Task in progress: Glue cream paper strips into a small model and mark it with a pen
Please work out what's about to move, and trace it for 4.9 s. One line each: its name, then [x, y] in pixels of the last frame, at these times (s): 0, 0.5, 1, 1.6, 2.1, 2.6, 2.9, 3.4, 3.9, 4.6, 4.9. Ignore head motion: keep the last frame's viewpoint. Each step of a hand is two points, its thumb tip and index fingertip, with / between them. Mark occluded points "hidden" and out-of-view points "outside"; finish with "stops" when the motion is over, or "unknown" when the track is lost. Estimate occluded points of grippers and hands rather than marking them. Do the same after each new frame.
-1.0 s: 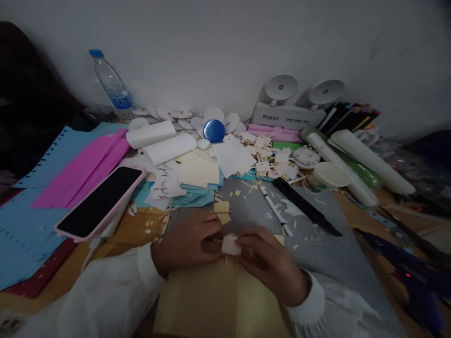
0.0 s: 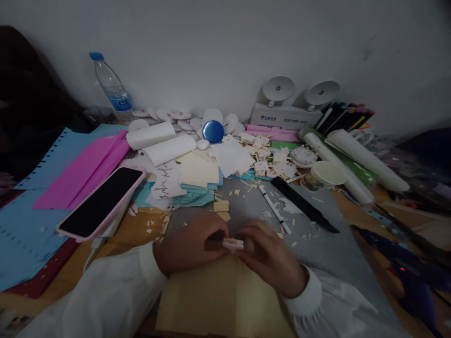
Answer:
small cream paper model with strip limbs: [233, 244] [237, 246] [236, 245] [240, 245] [233, 245] [231, 251] [232, 254] [232, 254] [232, 254] [230, 244] [231, 245]
white marker pen: [275, 209] [275, 209] [275, 209] [275, 209] [270, 206] [297, 221] [287, 293] hidden hidden [267, 234] [264, 241]
white pen cap: [261, 189] [261, 189] [261, 189] [261, 189] [261, 189] [269, 230] [239, 282] hidden hidden hidden hidden
left hand: [226, 248]/[226, 239] [233, 251]/[230, 246] [233, 249]/[228, 245] [235, 258]/[235, 239] [227, 241]/[226, 238] [230, 246]/[233, 233] [248, 301]/[229, 277] outside outside [263, 292]/[251, 285] [264, 300]/[256, 287]
right hand: [238, 248]/[237, 237] [240, 249]/[242, 252] [238, 250]/[248, 259] [244, 246]/[252, 261] [271, 210]/[272, 213] [276, 230]/[280, 231] [248, 287]/[254, 295] outside unknown

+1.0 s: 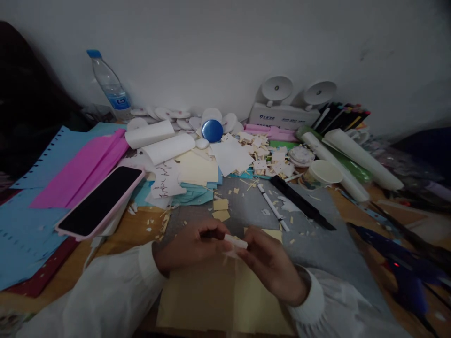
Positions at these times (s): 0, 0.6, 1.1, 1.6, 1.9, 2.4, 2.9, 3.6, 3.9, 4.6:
small cream paper model with strip limbs: [235, 243] [240, 243] [233, 244] [231, 250] [232, 251] [232, 251] [232, 251] [230, 243] stops
white marker pen: [273, 207] [273, 207] [269, 205] [295, 220] [285, 290] hidden hidden [266, 233] [263, 240] [269, 241]
white pen cap: [261, 188] [261, 188] [261, 188] [268, 228] [239, 280] hidden hidden hidden hidden hidden
left hand: [233, 248]/[227, 244] [235, 256]/[234, 238] [227, 240]/[226, 237] [230, 245]/[232, 232] [248, 297]/[229, 275] outside [248, 333]/[220, 334] [262, 291]/[251, 283] [264, 298]/[255, 285] [261, 298]/[253, 284]
right hand: [238, 248]/[248, 257] [243, 244]/[251, 260] [270, 210]/[271, 212] [275, 229]/[278, 229] [247, 284]/[254, 291] outside unknown

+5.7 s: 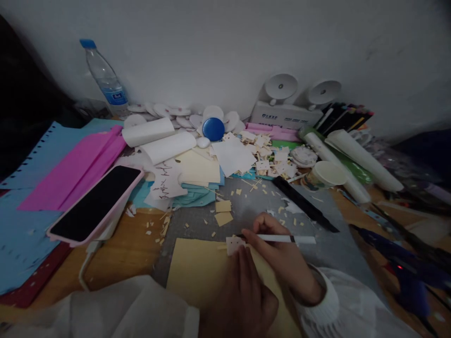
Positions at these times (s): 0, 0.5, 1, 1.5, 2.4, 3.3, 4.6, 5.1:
white marker pen: [280, 238] [275, 243] [273, 244] stops
right hand: [245, 229]/[257, 238] [244, 232]/[259, 244] [243, 235]/[257, 247] [242, 235]/[256, 246] [243, 234]/[257, 247] [245, 232]/[258, 245] [242, 236]/[255, 248] [242, 236]/[255, 248]

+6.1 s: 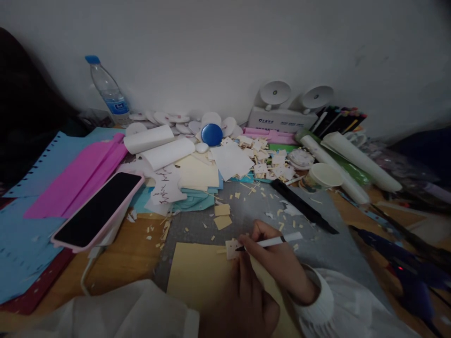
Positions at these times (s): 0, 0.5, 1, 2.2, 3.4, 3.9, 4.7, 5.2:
white marker pen: [272, 241] [272, 242] [272, 242] [269, 252] [271, 229] [273, 230] [303, 235] [280, 243]
right hand: [242, 235]/[257, 246] [243, 235]/[256, 246] [242, 235]/[257, 247] [241, 242]/[252, 254] [256, 221]/[267, 229] [255, 223]/[267, 228] [282, 225]/[278, 225] [267, 237]/[259, 237]

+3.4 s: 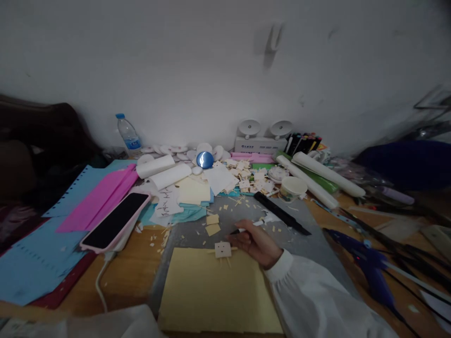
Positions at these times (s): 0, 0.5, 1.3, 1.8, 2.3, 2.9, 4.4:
white marker pen: [247, 227] [247, 228] [261, 225] [248, 234] [242, 242] [240, 243] [232, 212]
white pen cap: hidden hidden hidden [212, 228] [213, 235] [213, 234] [227, 196]
right hand: [236, 223]/[246, 230] [235, 224]/[246, 229] [249, 220]/[249, 223] [241, 231]/[237, 234] [233, 241]/[234, 241] [233, 245]/[232, 240] [227, 242]/[229, 248]

